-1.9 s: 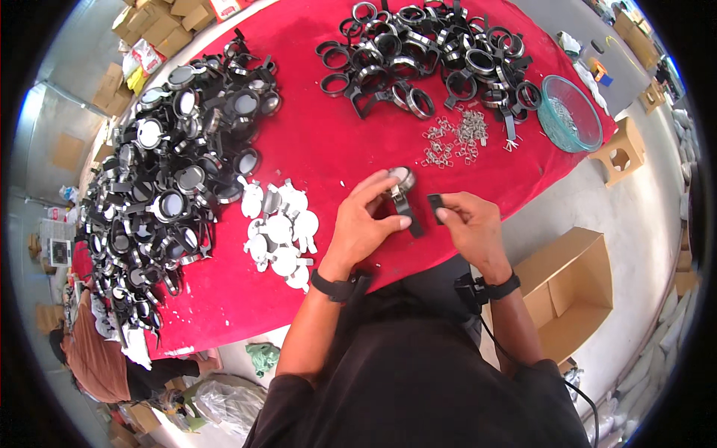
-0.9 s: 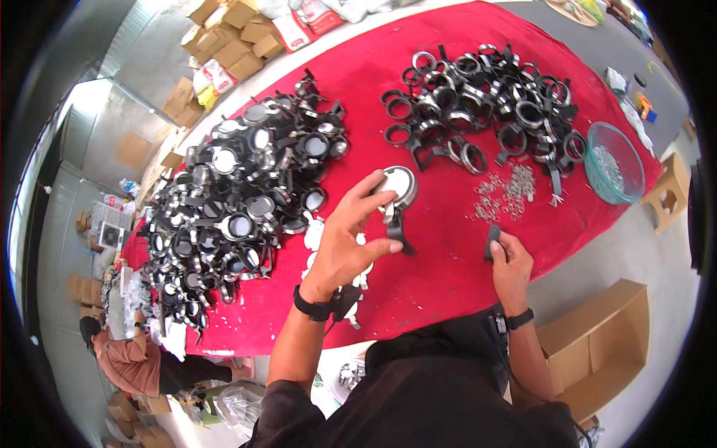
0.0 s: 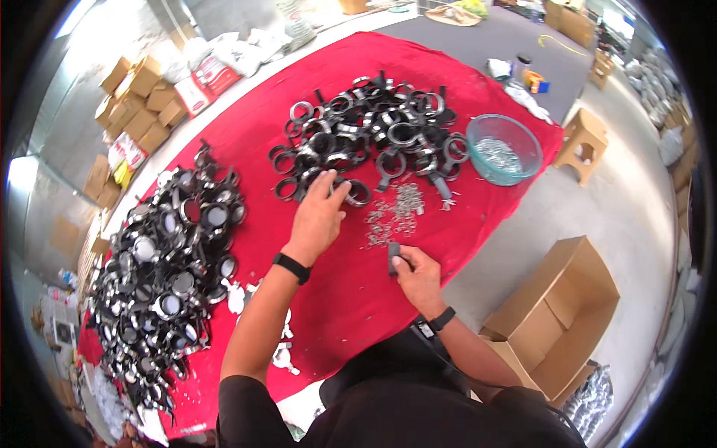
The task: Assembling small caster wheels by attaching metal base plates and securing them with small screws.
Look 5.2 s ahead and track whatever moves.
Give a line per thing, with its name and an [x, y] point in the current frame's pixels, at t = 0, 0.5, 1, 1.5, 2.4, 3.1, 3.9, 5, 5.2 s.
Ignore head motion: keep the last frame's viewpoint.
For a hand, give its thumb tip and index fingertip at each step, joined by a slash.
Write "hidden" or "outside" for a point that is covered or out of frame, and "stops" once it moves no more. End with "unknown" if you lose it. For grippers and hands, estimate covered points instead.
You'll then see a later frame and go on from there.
black ring assembly with metal plate: [261, 224] [248, 215] stops
black ring with handle and metal rim: [337, 186] [330, 189] [318, 289] [326, 272] [330, 264] [331, 263] [332, 262] [335, 272] [338, 275]
black ring with handle and metal rim: [356, 193] [351, 216] [356, 237] stops
round metal plate with tab: hidden hidden hidden hidden [243, 301] [315, 294] [340, 247] [335, 264] [337, 270]
small dark rectangular block: [393, 256] [429, 227] [450, 209] stops
left hand: [335, 210]/[341, 184] [340, 207]/[332, 200] [315, 268]/[317, 288] [284, 306]/[276, 295] [261, 304]/[253, 305] [309, 296]/[308, 288] [331, 276]/[313, 256] [335, 278]/[330, 263] [335, 288]/[329, 268]
right hand: [395, 259]/[394, 249] [426, 235]/[434, 217] [351, 306]/[346, 283] [344, 288]/[348, 271] [340, 292]/[341, 270] [340, 297]/[333, 292] [356, 254]/[356, 247] [343, 265]/[348, 260] [346, 260]/[351, 257]

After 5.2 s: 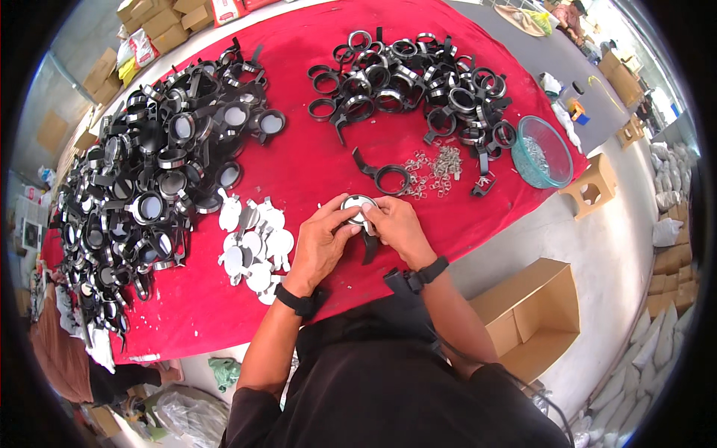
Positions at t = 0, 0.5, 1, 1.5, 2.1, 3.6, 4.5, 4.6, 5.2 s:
black ring with handle and metal rim: [361, 214] [356, 221] [358, 208] [342, 213] [343, 213] [351, 205] stops
round metal plate with tab: [358, 208] [355, 216] [355, 201] [343, 207] [343, 206] [350, 198] stops
small wire spring: hidden hidden hidden hidden [428, 196] [356, 214] [355, 215] [355, 215] hidden
left hand: [352, 228]/[352, 204] [343, 208]/[351, 207] [362, 233]/[350, 199] [345, 246]/[336, 207] [348, 246]/[336, 206] [351, 220]/[346, 200] [349, 221]/[349, 200] stops
right hand: [372, 201]/[375, 200] [362, 216]/[364, 202] [366, 197]/[365, 198] [425, 216]/[426, 210] [431, 197]/[436, 194] [368, 219]/[361, 212] [367, 219]/[362, 210] [367, 219]/[362, 210] [512, 183]/[514, 177]

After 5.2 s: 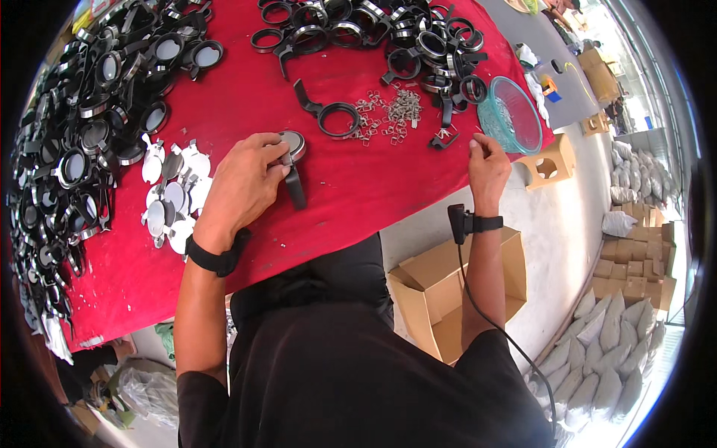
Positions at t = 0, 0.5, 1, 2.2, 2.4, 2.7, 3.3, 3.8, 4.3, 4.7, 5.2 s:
thin metal pin: hidden hidden [462, 123] [296, 162] [294, 161] [292, 162] [291, 165] [289, 163] [291, 167] stops
right hand: [476, 141]/[479, 135] [453, 123]/[456, 122] [463, 118]/[467, 120] [302, 155]/[296, 162] [299, 155]/[293, 161] [294, 157]/[296, 161] [296, 164]/[292, 166] [297, 181]/[293, 162] [295, 166]/[296, 168] [297, 166]/[296, 167] [296, 184]/[298, 165]

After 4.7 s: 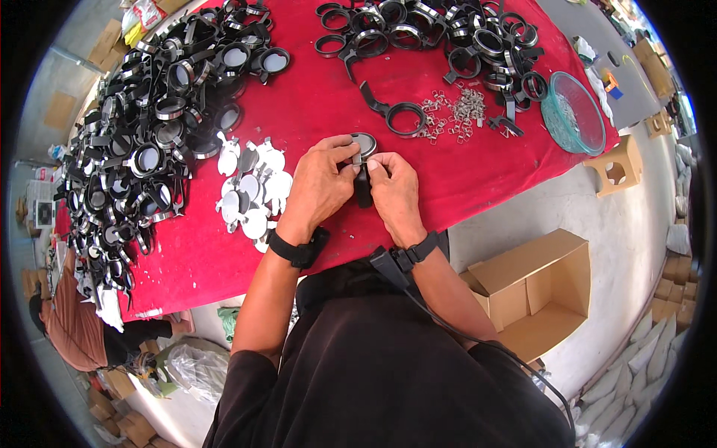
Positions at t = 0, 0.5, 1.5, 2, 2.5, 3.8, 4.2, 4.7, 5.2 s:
black ring with handle and metal rim: [363, 149] [360, 150] [374, 150] [376, 153] [373, 151] [399, 145] [394, 142] [376, 160] [386, 152]
round metal plate with tab: [363, 143] [360, 145] [374, 143] [373, 144] [371, 144] [390, 140] [393, 135] [374, 152] [380, 146]
small dark rectangular block: [506, 125] [506, 125] [401, 147] [376, 155] [371, 160] [423, 177] [430, 166] [377, 166] [383, 163]
left hand: [350, 167]/[356, 144] [350, 166]/[356, 143] [379, 188]/[361, 145] [372, 178]/[364, 149] [366, 174]/[361, 150] [391, 248]/[374, 137] [398, 222]/[380, 138] [377, 185]/[371, 157] [384, 181]/[372, 154]
right hand: [368, 163]/[367, 164] [366, 179]/[368, 162] [402, 163]/[404, 146] [373, 172]/[379, 145] [369, 168]/[374, 152] [428, 181]/[426, 166] [432, 172]/[432, 157] [380, 181]/[384, 154] [392, 171]/[391, 158]

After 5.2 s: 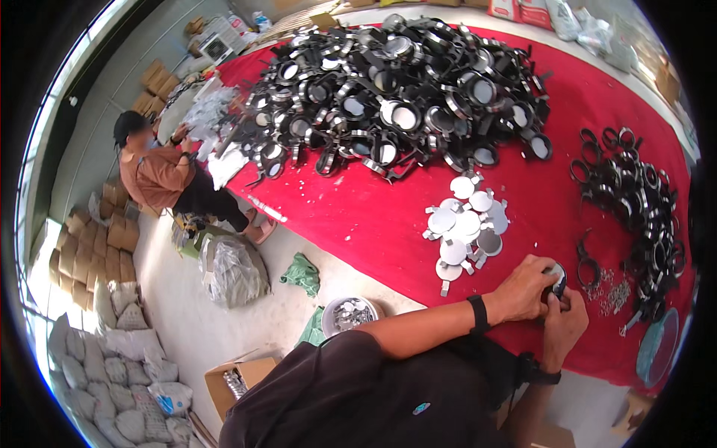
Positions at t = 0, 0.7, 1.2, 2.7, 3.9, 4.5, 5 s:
black ring with handle and metal rim: [553, 279] [539, 217] [429, 125] stops
round metal plate with tab: [555, 272] [542, 212] [430, 124] stops
small dark rectangular block: [558, 290] [593, 319] [597, 314] hidden hidden hidden hidden
left hand: [549, 302]/[557, 278] [529, 256]/[537, 218] [437, 176]/[423, 147] [374, 240]/[369, 246] [572, 92]/[584, 105] [671, 160]/[667, 150] [654, 291]/[657, 285]
right hand: [557, 300]/[563, 291] [593, 325]/[603, 313] [594, 323]/[604, 314] [539, 319]/[539, 320] [666, 227]/[646, 208] [659, 249]/[659, 233] unknown

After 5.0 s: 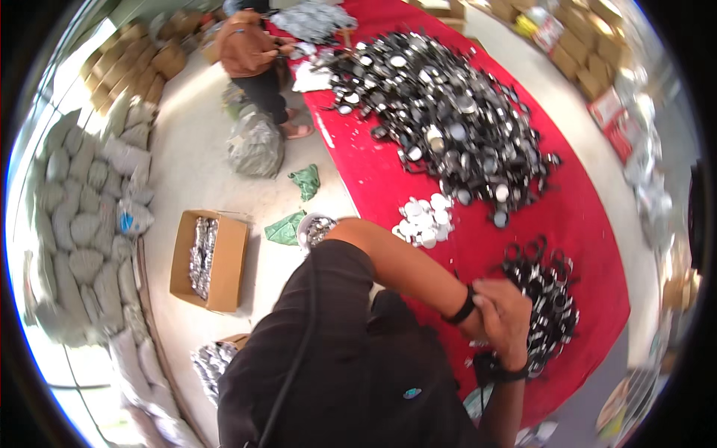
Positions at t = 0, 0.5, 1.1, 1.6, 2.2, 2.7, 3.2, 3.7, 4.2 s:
left hand: [494, 338]/[499, 339] [471, 371]/[487, 375] [574, 343]/[564, 354] [529, 256]/[530, 254] [501, 273]/[500, 274] [458, 302]/[463, 303] [448, 296]/[444, 296] [471, 308]/[470, 293] [466, 363]/[477, 360]
right hand: [477, 299]/[478, 286] [467, 301]/[466, 311] [457, 338]/[467, 324] [462, 319]/[491, 306] [449, 315]/[456, 310] [460, 311]/[455, 310] [460, 304]/[452, 304] [492, 316]/[481, 313] [498, 316]/[490, 316]

